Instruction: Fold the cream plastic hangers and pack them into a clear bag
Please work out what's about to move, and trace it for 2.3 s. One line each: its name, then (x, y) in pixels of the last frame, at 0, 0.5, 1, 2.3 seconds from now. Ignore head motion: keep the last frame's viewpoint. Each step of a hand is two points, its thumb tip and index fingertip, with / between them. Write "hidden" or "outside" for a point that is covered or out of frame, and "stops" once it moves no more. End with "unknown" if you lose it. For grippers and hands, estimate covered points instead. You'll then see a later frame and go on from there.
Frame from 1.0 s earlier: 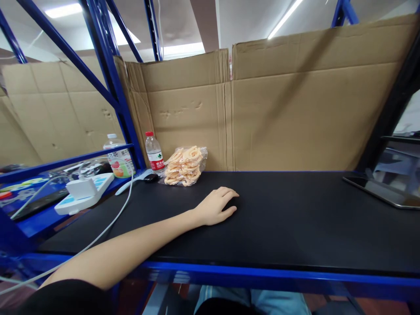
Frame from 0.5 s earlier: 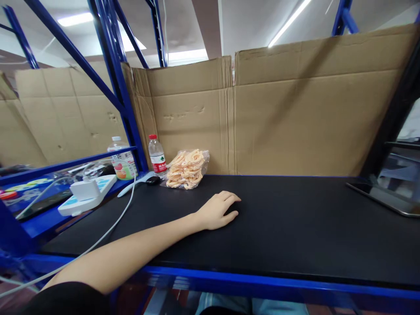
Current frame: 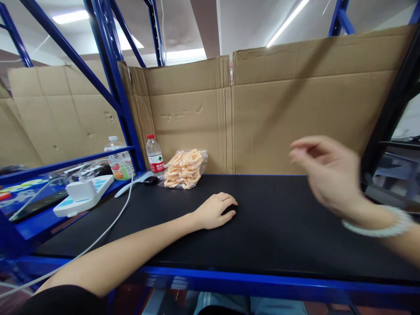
right hand: (280, 164)/(278, 161) (273, 188)/(269, 187) (273, 190)/(267, 189) (282, 195)/(280, 194)

